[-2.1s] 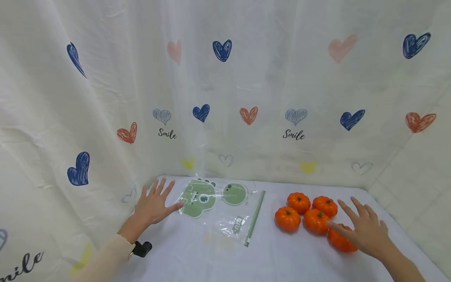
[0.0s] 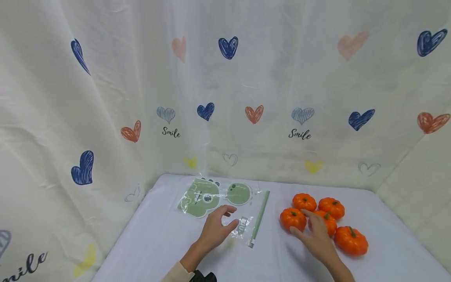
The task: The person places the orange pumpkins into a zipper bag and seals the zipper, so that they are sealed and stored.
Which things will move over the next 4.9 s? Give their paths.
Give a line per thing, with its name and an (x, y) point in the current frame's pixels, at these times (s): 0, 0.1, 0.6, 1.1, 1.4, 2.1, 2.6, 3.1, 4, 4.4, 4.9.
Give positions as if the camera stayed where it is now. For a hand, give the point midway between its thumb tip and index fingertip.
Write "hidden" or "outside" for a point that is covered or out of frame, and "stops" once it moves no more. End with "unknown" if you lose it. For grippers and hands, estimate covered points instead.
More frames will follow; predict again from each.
small orange pumpkin: (292, 219) (292, 219) (291, 219) (289, 219) (289, 219) (289, 219) (283, 206) (284, 206) (276, 206) (274, 205) (272, 206)
left hand: (243, 216) (246, 215) (253, 217) (262, 220) (264, 225) (260, 230) (253, 231) (252, 226) (248, 219) (250, 219) (254, 216)
right hand: (302, 219) (301, 218) (297, 217) (295, 217) (296, 218) (296, 218) (290, 206) (292, 204) (283, 205) (281, 205) (279, 206)

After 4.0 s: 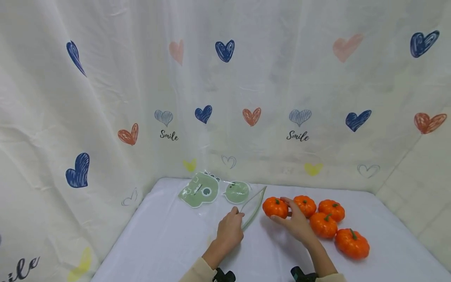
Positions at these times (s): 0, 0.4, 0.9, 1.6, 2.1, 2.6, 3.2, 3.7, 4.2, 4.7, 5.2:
clear zipper bag with green cartoon print: (223, 204) (224, 203) (227, 203) (229, 201) (236, 201) (235, 199) stops
small orange pumpkin: (276, 208) (273, 207) (271, 208) (266, 217) (265, 221) (262, 220) (258, 219) (256, 217) (255, 216) (253, 215) (250, 212)
left hand: (247, 222) (249, 222) (252, 218) (253, 219) (260, 222) (251, 216) (250, 216) (249, 216) (250, 212) stops
right hand: (282, 207) (280, 207) (279, 208) (272, 216) (270, 220) (269, 221) (269, 221) (269, 220) (269, 220) (266, 223) (264, 221)

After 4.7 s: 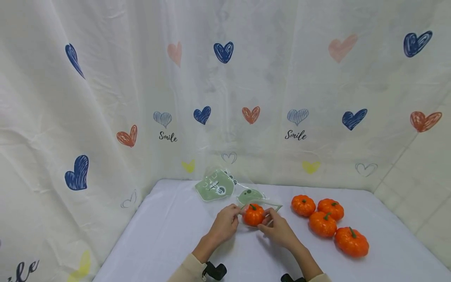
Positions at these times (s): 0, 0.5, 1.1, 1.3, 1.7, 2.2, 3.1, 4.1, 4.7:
small orange pumpkin: (323, 225) (323, 225) (323, 225) (323, 225) (323, 225) (323, 225) (318, 222) (309, 217) (301, 215)
right hand: (266, 223) (264, 221) (297, 204) (320, 200) (330, 201) (331, 207) (325, 219) (313, 215) (306, 213)

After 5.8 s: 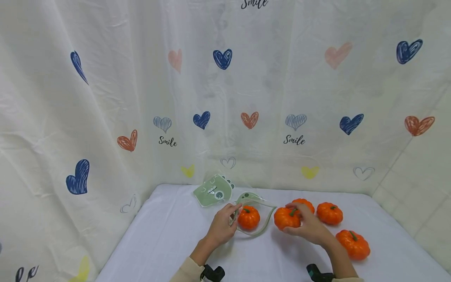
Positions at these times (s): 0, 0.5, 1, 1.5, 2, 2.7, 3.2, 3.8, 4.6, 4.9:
small orange pumpkin: (248, 218) (248, 218) (248, 218) (248, 218) (245, 212) (240, 207) (238, 204) (238, 204) (236, 199) (234, 198)
small orange pumpkin: (288, 219) (278, 222) (268, 226) (261, 229) (256, 225) (251, 226) (250, 223) (249, 224) (244, 218) (243, 217)
right hand: (291, 219) (281, 222) (272, 226) (266, 229) (263, 227) (260, 229) (258, 224) stops

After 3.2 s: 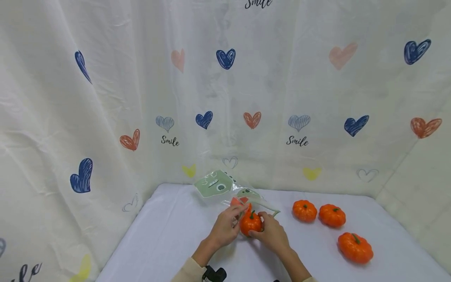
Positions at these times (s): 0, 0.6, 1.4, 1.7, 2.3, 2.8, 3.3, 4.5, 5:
small orange pumpkin: (251, 224) (250, 224) (246, 219) (244, 217) (244, 219) (244, 219) (250, 226) (242, 221) (242, 221)
right hand: (260, 225) (260, 225) (257, 226) (257, 227) (292, 206) (314, 204) (316, 207) (311, 208) (308, 211)

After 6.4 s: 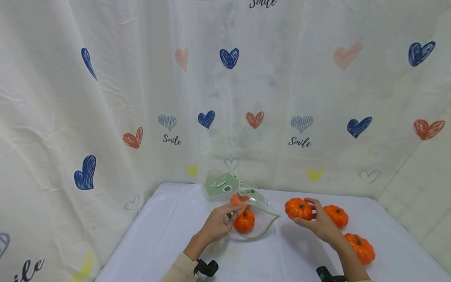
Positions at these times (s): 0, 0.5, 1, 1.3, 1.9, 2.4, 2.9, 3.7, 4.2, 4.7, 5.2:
small orange pumpkin: (244, 221) (244, 221) (244, 221) (244, 221) (244, 221) (244, 221) (244, 221) (244, 221) (242, 219) (237, 218) (233, 212)
small orange pumpkin: (299, 209) (293, 210) (286, 211) (280, 213) (265, 222) (259, 233) (259, 232) (256, 231) (254, 228) (252, 225) (251, 224)
right hand: (306, 209) (301, 211) (293, 211) (287, 213) (271, 221) (265, 232) (265, 231) (262, 231) (261, 230) stops

